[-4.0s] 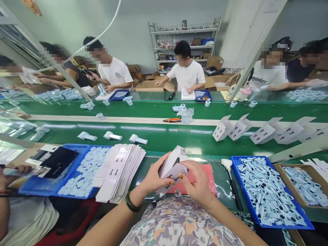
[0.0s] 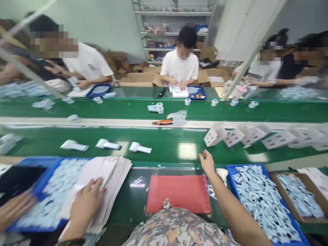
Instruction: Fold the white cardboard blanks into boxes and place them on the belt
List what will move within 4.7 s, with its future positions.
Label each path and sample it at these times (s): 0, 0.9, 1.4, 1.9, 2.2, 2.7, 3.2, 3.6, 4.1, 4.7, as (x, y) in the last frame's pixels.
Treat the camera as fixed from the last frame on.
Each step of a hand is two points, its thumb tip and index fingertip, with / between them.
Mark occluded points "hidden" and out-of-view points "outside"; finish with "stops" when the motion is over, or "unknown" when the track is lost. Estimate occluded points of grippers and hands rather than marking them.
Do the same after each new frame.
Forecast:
white cardboard box: (95, 181) (91, 190) outside (177, 228) (179, 206) (192, 193) (192, 198) (198, 206) (197, 211) (195, 199)
left hand: (109, 185)/(105, 182) (109, 202)/(105, 188) (102, 207)/(108, 192) (173, 244)/(173, 201) (181, 211)/(171, 174) (189, 198)/(178, 167) (188, 204)/(187, 183) (190, 213)/(184, 182) (194, 200)/(190, 172) (197, 193)/(193, 169)
right hand: (199, 153)/(204, 150) (115, 174)/(121, 173) (127, 216)/(130, 208) (183, 197)/(182, 200) (202, 206)/(196, 194) (203, 186)/(200, 173) (195, 189)/(187, 182) (202, 221)/(206, 167) (197, 227)/(206, 181) (194, 217)/(201, 179)

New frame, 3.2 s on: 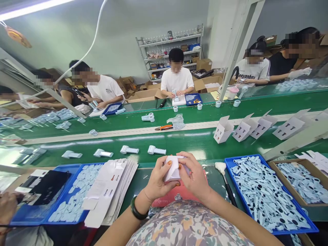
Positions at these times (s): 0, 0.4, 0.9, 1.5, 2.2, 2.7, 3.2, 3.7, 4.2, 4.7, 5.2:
white cardboard box: (173, 168) (169, 170) (165, 174) (169, 172) (182, 147) (211, 126) (221, 131) stops
white cardboard box: hidden hidden hidden hidden hidden (117, 163) (112, 178) (142, 178) (160, 204) (162, 190) (168, 172)
left hand: (178, 183)/(173, 163) (174, 182)/(171, 162) (175, 171)/(176, 155) (183, 172)/(181, 156) (175, 156)/(172, 151) unknown
right hand: (180, 167)/(173, 162) (178, 182)/(185, 147) (177, 189)/(182, 155) (179, 187)/(182, 157) (192, 161)/(190, 157) (210, 133)/(220, 133) (185, 150)/(187, 149) (158, 170)/(158, 170) (168, 202)/(165, 195) (181, 175)/(179, 168) (178, 171)/(177, 160)

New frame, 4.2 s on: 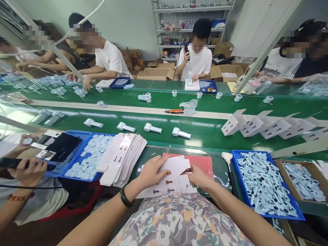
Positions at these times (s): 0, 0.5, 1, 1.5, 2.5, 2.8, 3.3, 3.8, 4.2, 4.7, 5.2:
white cardboard box: (172, 176) (176, 166) (185, 152) (200, 151) (200, 151) (196, 149) (184, 139) (183, 126) (224, 126) (234, 120) (239, 123)
pale blue handheld fan: (181, 133) (181, 133) (181, 133) (181, 133) (181, 133) (181, 133) (181, 133) (181, 133) (181, 133) (199, 135) (199, 140)
left hand: (169, 169)/(170, 155) (177, 171)/(175, 150) (186, 159)/(178, 141) unknown
right hand: (181, 176)/(178, 170) (200, 155)/(197, 149) (196, 151)/(195, 141) (203, 143)/(197, 142) (195, 161)/(205, 140) (192, 161)/(203, 140) (188, 157)/(195, 137) (192, 151)/(192, 147) (219, 134)/(226, 134) (225, 133)/(233, 131) (252, 159)/(251, 159)

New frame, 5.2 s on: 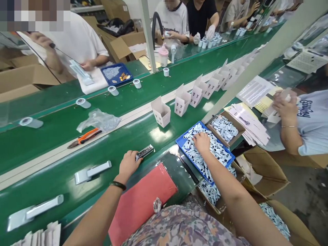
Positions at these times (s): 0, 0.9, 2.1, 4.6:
pale blue handheld fan: (142, 154) (151, 187) (152, 193) (150, 128)
pale blue handheld fan: (92, 172) (92, 172) (92, 172) (133, 164)
small blue fan cover plate: hidden (189, 139) (156, 188) hidden
left hand: (140, 157)/(138, 153) (146, 192)/(148, 189) (151, 192)/(154, 190) (134, 176)/(135, 174)
right hand: (194, 138)/(194, 137) (190, 141)/(188, 137) (157, 186)/(157, 185) (169, 186)/(166, 185)

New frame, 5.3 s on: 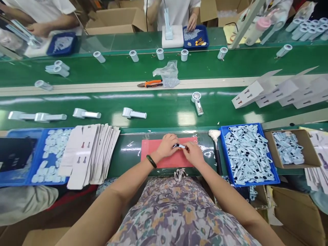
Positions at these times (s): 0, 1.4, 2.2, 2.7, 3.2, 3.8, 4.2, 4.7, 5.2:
pale blue handheld fan: (176, 146) (176, 150) (184, 123) (191, 101) stops
pale blue handheld fan: (133, 113) (133, 113) hidden hidden (169, 138) (174, 149) (175, 150) (178, 154) (178, 153)
small blue fan cover plate: hidden hidden hidden hidden (195, 157) (178, 149) (178, 150) (180, 154) (180, 152)
right hand: (184, 148)/(181, 147) (182, 152)/(179, 145) (241, 149)/(236, 147) (240, 142)/(237, 139) (197, 156)/(193, 156) (182, 148)/(181, 150) (182, 149)/(181, 150) (183, 155)/(179, 149) (183, 155)/(179, 149)

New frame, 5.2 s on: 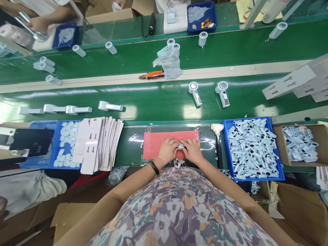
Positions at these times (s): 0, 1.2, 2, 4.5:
pale blue handheld fan: (179, 146) (181, 145) (175, 137) (203, 96)
pale blue handheld fan: (110, 106) (110, 106) (110, 106) (163, 133)
small blue fan cover plate: (181, 146) (185, 146) (177, 136) (205, 102)
mallet with white wrapped head: (218, 139) (218, 139) (188, 144) (218, 141)
left hand: (177, 149)/(181, 145) (175, 147)/(178, 142) (176, 140)/(175, 135) (168, 134)/(170, 130)
right hand: (183, 149)/(180, 143) (196, 146)/(198, 137) (189, 150)/(186, 147) (199, 145)/(195, 140)

